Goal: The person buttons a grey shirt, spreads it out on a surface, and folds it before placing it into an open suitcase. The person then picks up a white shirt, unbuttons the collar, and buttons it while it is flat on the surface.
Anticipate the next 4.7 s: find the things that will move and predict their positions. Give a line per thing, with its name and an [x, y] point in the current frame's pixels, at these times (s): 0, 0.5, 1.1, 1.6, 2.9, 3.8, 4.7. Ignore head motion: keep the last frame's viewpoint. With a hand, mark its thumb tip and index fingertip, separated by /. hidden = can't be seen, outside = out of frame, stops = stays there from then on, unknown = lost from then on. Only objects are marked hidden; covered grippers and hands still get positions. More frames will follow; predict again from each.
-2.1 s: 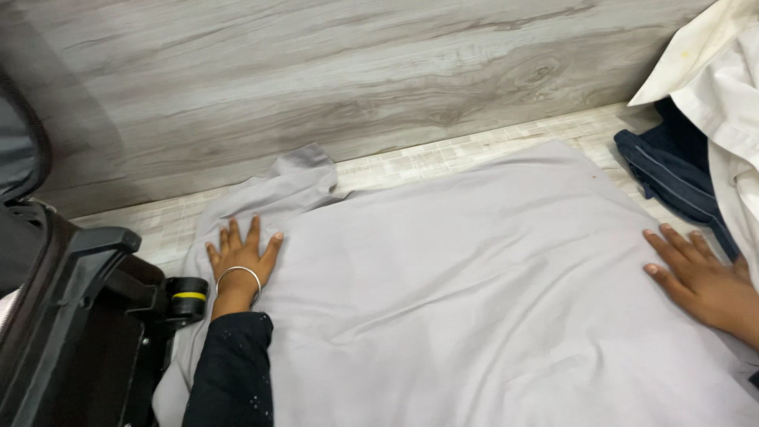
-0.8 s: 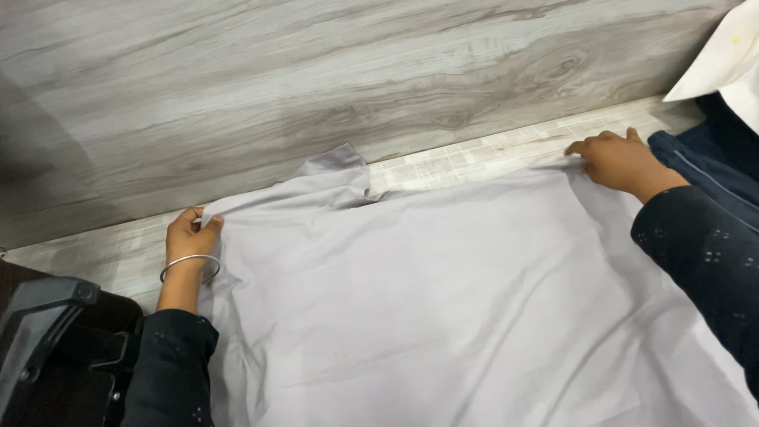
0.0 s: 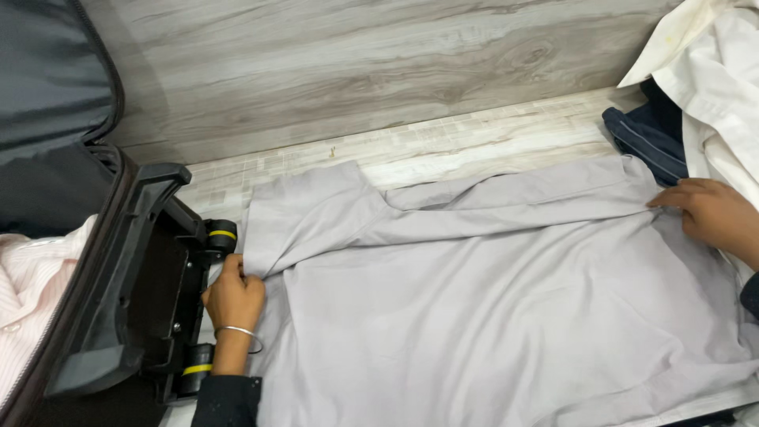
grey collared shirt: [480, 302] [469, 300] [444, 305] [471, 279] [481, 321] [475, 327] [469, 264]
left hand: [251, 274]/[247, 259] [270, 269]/[258, 260] [268, 272]/[262, 260] [267, 280]/[272, 271] outside/[317, 377] outside [258, 308]/[257, 292]
right hand: [691, 215]/[655, 205] [404, 181]/[395, 163] [362, 194]/[355, 191] [411, 336]/[401, 271] [612, 392]/[587, 341] [709, 410]/[684, 382] [650, 259]/[640, 244]

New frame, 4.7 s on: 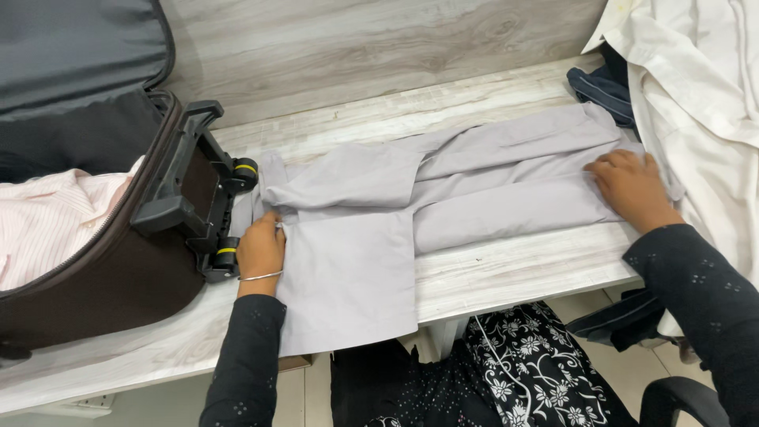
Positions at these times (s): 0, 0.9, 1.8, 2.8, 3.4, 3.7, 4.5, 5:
grey collared shirt: [451, 196] [453, 197] [449, 189] [428, 209] [425, 213] [463, 227] [421, 245] [416, 223]
left hand: [279, 227]/[278, 216] [281, 238]/[279, 219] [278, 234]/[276, 232] [643, 299]/[657, 245] [662, 287]/[663, 275] [715, 286]/[717, 273] [463, 304]/[445, 279] [476, 277]/[457, 251]
right hand: [596, 179]/[588, 169] [435, 171]/[423, 166] [548, 230]/[529, 210] [637, 164]/[635, 153] [597, 170]/[605, 151] [682, 148]/[674, 135] [466, 164]/[459, 156] [496, 223]/[482, 203]

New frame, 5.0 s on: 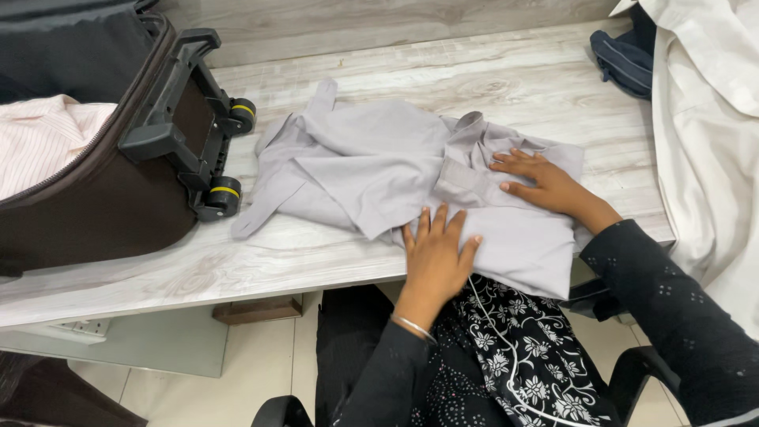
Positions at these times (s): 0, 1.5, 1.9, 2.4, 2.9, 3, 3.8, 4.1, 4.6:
grey collared shirt: [421, 184] [459, 190] [459, 184] [456, 185] [451, 176] [456, 166] [457, 161] [448, 180] [442, 128]
left hand: [477, 241]/[460, 214] [476, 312]/[485, 251] [473, 308]/[484, 249] [432, 305]/[460, 258] [392, 279]/[403, 263] [381, 254]/[391, 240] [351, 77]/[336, 61] [387, 146]/[373, 122] [342, 143]/[337, 135]
right hand: [503, 191]/[492, 170] [531, 137]/[523, 137] [478, 169]/[463, 150] [517, 172]/[508, 151] [564, 253]/[550, 237] [581, 216]/[577, 204] [511, 51]/[510, 24] [442, 172]/[427, 141] [437, 133]/[419, 128]

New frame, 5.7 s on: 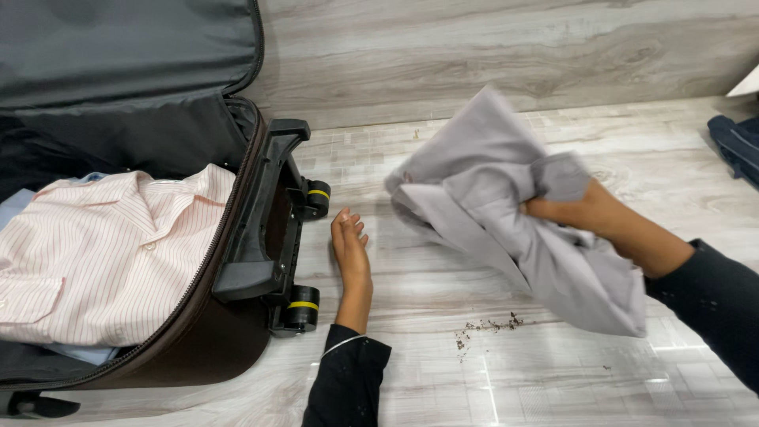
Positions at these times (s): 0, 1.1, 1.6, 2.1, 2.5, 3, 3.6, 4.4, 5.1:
grey collared shirt: [510, 213] [481, 260] [467, 259] [501, 277] [517, 303] [412, 250] [200, 263] [165, 263] [165, 263]
dark wheeled suitcase: [119, 249] [79, 253] [105, 262] [260, 202] stops
left hand: [346, 216]/[349, 208] [282, 226]/[221, 211] [329, 251]/[262, 221] [403, 282]/[353, 248] [401, 296]/[397, 261] [123, 255]/[97, 162] [48, 245]/[7, 208] outside [632, 344]/[631, 304]
right hand: [515, 209]/[511, 200] [542, 254]/[576, 193] [524, 256]/[542, 201] [556, 267]/[579, 229] [582, 289]/[597, 251] unknown

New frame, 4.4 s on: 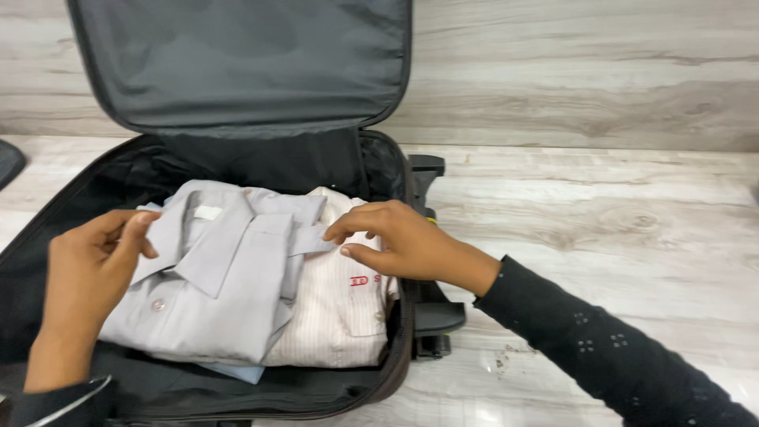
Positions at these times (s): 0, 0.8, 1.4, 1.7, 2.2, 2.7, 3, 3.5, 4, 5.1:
left hand: [152, 216]/[157, 214] [730, 391]/[723, 351] outside outside outside [745, 305]/outside [758, 341]/outside [642, 363]/[666, 344] [548, 327]/[555, 295] [534, 297]/[523, 258]
right hand: [349, 251]/[332, 238] [744, 362]/[732, 340] outside outside outside outside outside outside outside outside

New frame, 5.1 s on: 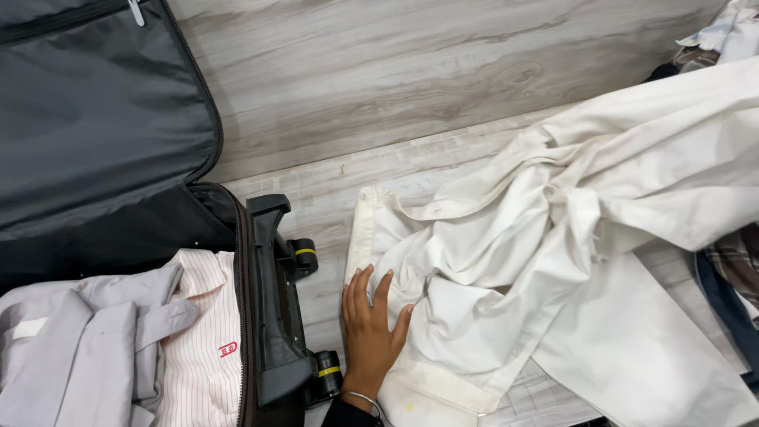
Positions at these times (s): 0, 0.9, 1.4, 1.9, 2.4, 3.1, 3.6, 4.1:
white shirt with green logo: [557, 243] [558, 257] [572, 273] [568, 271] [566, 265] [585, 254] [576, 239] [590, 237]
left hand: [409, 308]/[388, 274] [447, 363]/[442, 334] [416, 330]/[412, 321] [380, 327]/[389, 317] [367, 243]/[341, 235] [437, 264]/[431, 248] [451, 299]/[427, 265] [432, 284]/[431, 274]
right hand: [693, 209]/[700, 168] [559, 302]/[537, 285] [533, 395]/[523, 320] [571, 390]/[572, 367] [581, 357]/[590, 343] [438, 280]/[432, 262] [445, 273]/[445, 263] [442, 281]/[440, 261]

